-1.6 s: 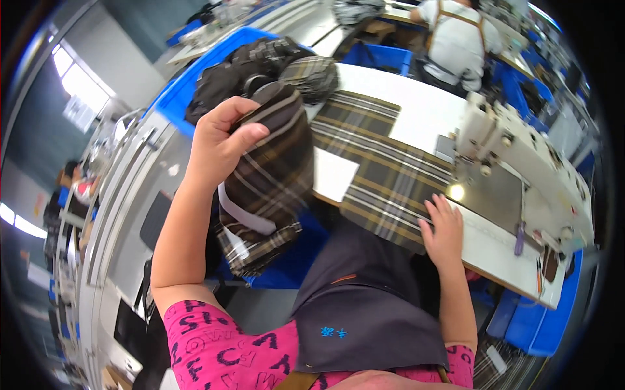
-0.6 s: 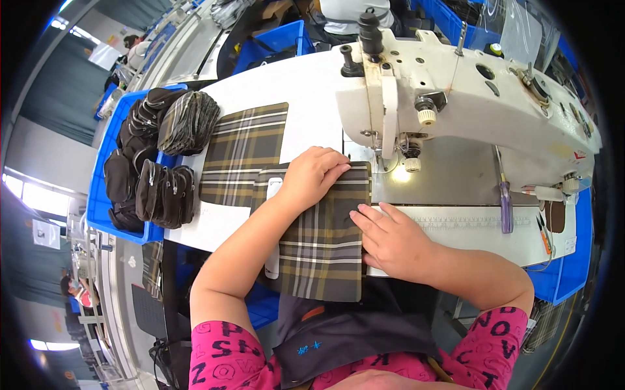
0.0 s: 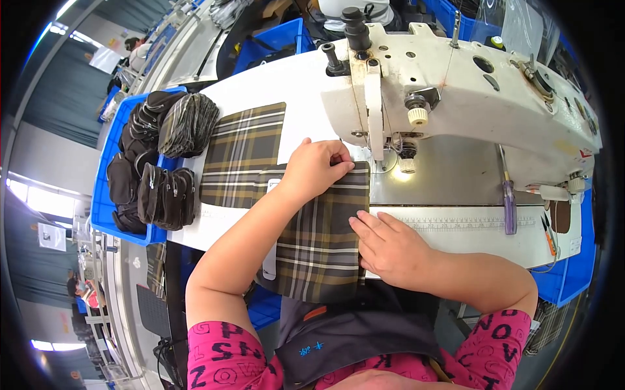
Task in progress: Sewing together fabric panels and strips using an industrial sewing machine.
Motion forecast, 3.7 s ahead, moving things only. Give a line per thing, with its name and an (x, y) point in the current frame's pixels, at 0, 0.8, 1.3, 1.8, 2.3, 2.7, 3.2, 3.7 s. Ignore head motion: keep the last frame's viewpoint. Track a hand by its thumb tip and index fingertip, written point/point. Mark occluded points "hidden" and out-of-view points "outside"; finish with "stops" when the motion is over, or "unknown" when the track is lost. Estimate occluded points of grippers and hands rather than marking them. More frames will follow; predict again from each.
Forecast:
plaid panel with white strip: (314, 232) (319, 230) (321, 229) (322, 228) (320, 219) (321, 218) (321, 205) (320, 185)
left hand: (349, 167)/(342, 165) (358, 184)/(366, 173) (363, 184)/(374, 165) (362, 183)/(374, 164) (359, 228)/(367, 212) (359, 244)/(371, 227) (359, 241)/(377, 216) (363, 211)/(377, 189)
right hand: (365, 260)/(364, 239) (371, 258)/(372, 238) (377, 254)/(379, 234) (378, 253)/(379, 233) (380, 271)/(381, 250) (382, 269)/(381, 249) (386, 264)/(384, 246) (383, 244)/(383, 224)

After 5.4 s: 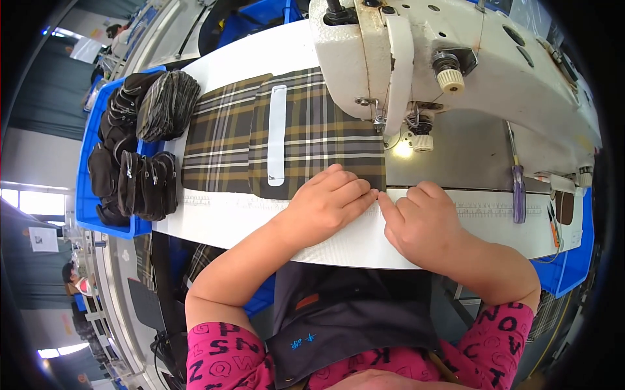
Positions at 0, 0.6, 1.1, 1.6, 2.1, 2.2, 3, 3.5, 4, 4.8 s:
plaid panel with white strip: (317, 136) (318, 122) (315, 98) (315, 88) (316, 87) (314, 87) (323, 113) (346, 208) (236, 243) (243, 251)
left hand: (357, 205)/(371, 193) (362, 185)/(377, 161) (362, 154)/(361, 135) (361, 132)/(366, 117) (362, 134)/(366, 120) (362, 133)/(365, 119) (370, 174)/(377, 138) (250, 261)/(263, 237) (193, 278)/(201, 274) (243, 188)/(233, 188)
right hand: (397, 220)/(385, 198) (400, 210)/(384, 186) (403, 180)/(386, 155) (405, 173)/(387, 151) (404, 171)/(389, 152) (404, 171)/(389, 152) (391, 169)/(384, 140) (349, 259)/(320, 230) (318, 271)/(290, 247) (318, 194)/(314, 187)

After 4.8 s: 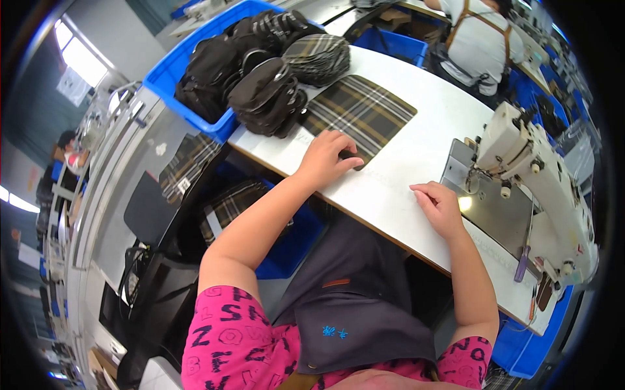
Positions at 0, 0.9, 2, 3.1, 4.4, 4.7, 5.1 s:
plain plaid fabric panel: (359, 115) (400, 80) (409, 174) (445, 183) hidden hidden hidden
plaid panel with white strip: (187, 166) (187, 166) (186, 164) (417, 182) (410, 204) (411, 203) (412, 208)
left hand: (359, 159)/(349, 154) (402, 91)/(392, 89) (211, 159)/(209, 158) (460, 127)/(454, 120) (447, 173)/(441, 166) (449, 171)/(451, 171) (445, 193)/(457, 188)
right hand: (416, 195)/(413, 190) (404, 213)/(403, 204) (428, 231)/(435, 213) (417, 229)/(424, 202) (429, 256)/(436, 239) (432, 252)/(436, 240) (431, 260)/(438, 244)

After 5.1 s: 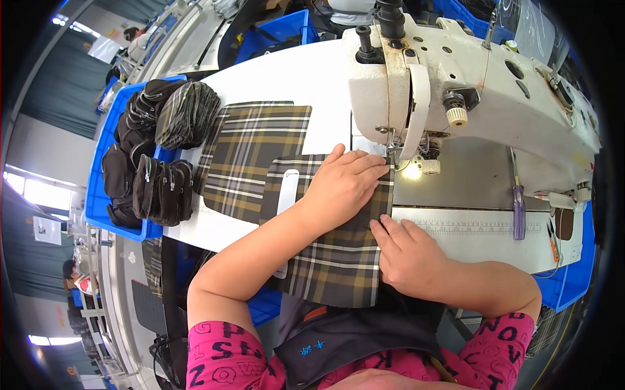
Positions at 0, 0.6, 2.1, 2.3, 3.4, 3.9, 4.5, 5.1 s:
plaid panel with white strip: (327, 232) (328, 228) (329, 205) (328, 197) (329, 148) (333, 150) (330, 148) (329, 130)
left hand: (372, 183)/(384, 169) (373, 177)/(385, 162) (364, 237)/(385, 219) (364, 223)/(384, 207) (370, 166)/(377, 150) (368, 215)/(380, 205) (363, 215)/(379, 205) (361, 190)/(382, 184)
right hand: (388, 267)/(390, 247) (391, 259)/(391, 242) (390, 269)/(393, 253) (386, 270)/(394, 256) (382, 228)/(395, 202) (384, 249)/(384, 223) (404, 233)/(390, 208) (408, 211)/(395, 185)

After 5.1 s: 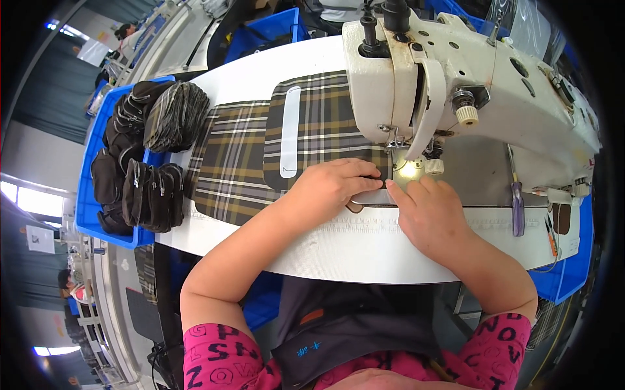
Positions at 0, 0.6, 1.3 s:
plaid panel with white strip: (323, 129) (320, 108) (320, 108)
left hand: (358, 190)/(379, 183) (350, 157)/(374, 150) (356, 156)/(381, 148)
right hand: (406, 210)/(393, 184) (409, 194)/(396, 172) (407, 190)/(395, 171)

